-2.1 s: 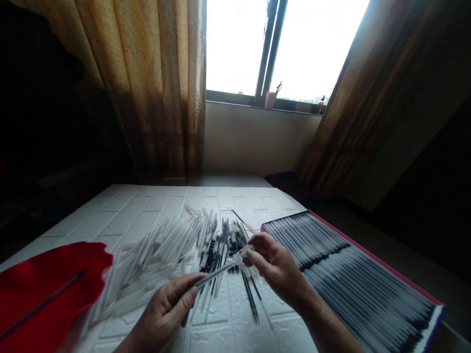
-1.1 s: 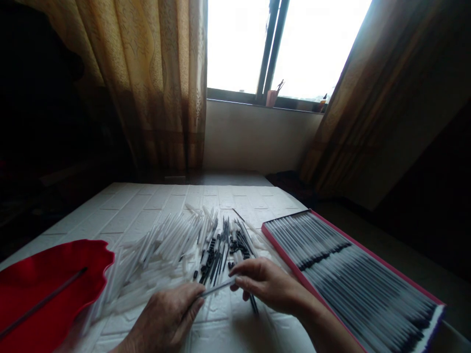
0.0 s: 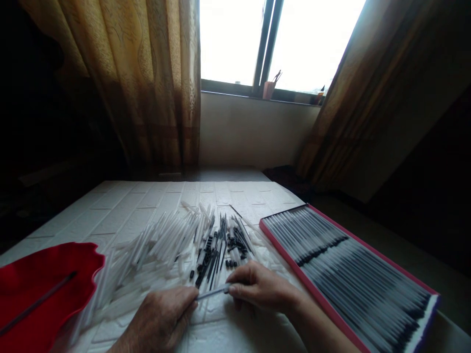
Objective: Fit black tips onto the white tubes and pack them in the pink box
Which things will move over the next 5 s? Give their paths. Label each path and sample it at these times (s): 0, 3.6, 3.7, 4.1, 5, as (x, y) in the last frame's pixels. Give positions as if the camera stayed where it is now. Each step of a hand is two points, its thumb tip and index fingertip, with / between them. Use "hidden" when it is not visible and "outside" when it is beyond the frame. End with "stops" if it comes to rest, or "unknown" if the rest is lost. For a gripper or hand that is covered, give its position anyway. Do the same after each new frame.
right hand: (227, 296)/(235, 305) (297, 218)/(297, 213) (287, 215)/(288, 211) (207, 239)/(202, 235) (189, 255)/(194, 252)

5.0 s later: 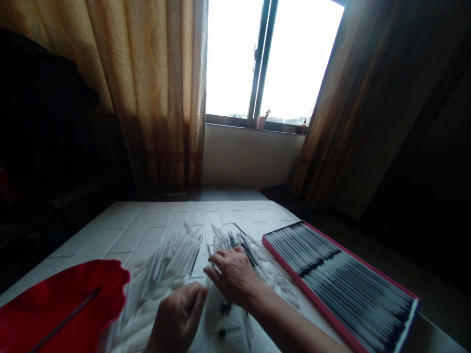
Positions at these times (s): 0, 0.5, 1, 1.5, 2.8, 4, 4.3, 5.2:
white pen tube: hidden hidden (222, 246) (232, 294) (222, 288) stops
thin black pen refill: hidden hidden hidden hidden (258, 257) (258, 265) (246, 274) hidden
left hand: (204, 291)/(202, 310) (198, 285)/(198, 305) (210, 294)/(206, 313) (225, 316)/(228, 293) (215, 304)/(218, 289) (220, 303)/(221, 289) stops
right hand: (206, 267)/(209, 266) (195, 238)/(197, 232) (238, 250)/(237, 254) (243, 276)/(241, 286) (276, 248)/(269, 251) (277, 247)/(271, 252) (261, 258)/(257, 269) (244, 308)/(241, 306)

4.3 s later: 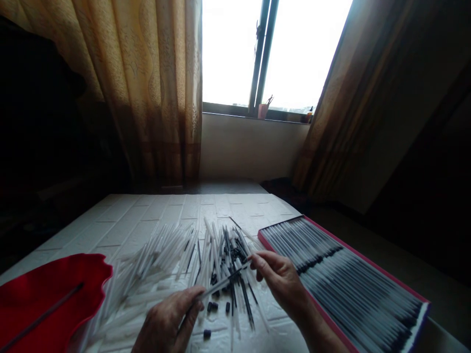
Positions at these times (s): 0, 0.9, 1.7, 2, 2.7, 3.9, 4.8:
right hand: (251, 257)/(247, 268) (232, 307)/(229, 306) (233, 287)/(227, 281) (234, 285)/(225, 282) (232, 286)/(225, 289) (235, 289)/(236, 293) (234, 282)/(236, 298)

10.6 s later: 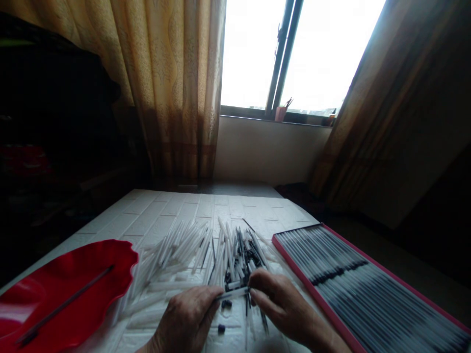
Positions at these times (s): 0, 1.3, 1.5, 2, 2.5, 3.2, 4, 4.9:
white pen tube: (228, 294) (216, 286) (205, 304) (191, 284) (195, 279) (200, 291) (217, 302) (226, 310)
small black tip: (249, 288) (240, 309) (206, 346) hidden hidden hidden hidden hidden
translucent pen cap: hidden hidden hidden hidden hidden (250, 264) (242, 277) (245, 305)
left hand: (217, 300)/(226, 294) (208, 277)/(214, 281) (208, 279)/(211, 291) (204, 272)/(203, 283) (209, 275)/(206, 285) (213, 287)/(211, 302) (224, 303)/(228, 314) (222, 319)/(229, 320)
right hand: (252, 292)/(255, 300) (242, 311)/(239, 313) (248, 293)/(247, 301) (245, 290)/(234, 279) (242, 285)/(235, 281) (251, 268)/(247, 257) (245, 269)/(247, 273) (246, 314)/(237, 315)

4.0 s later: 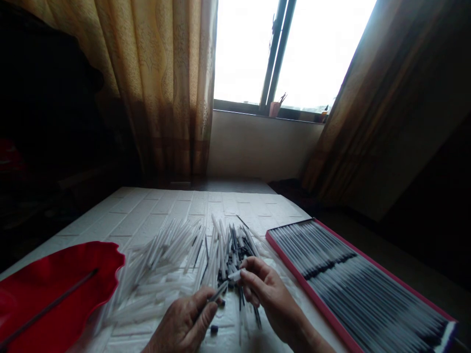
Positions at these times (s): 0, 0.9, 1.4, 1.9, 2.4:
white pen tube: (209, 303) (219, 310) (218, 318) stops
translucent pen cap: (235, 277) (239, 304) (237, 319) stops
left hand: (217, 304)/(221, 315) (214, 320)/(222, 320) (209, 323)/(206, 334) stops
right hand: (238, 268)/(241, 271) (239, 314)/(230, 315) (240, 324)/(240, 346) stops

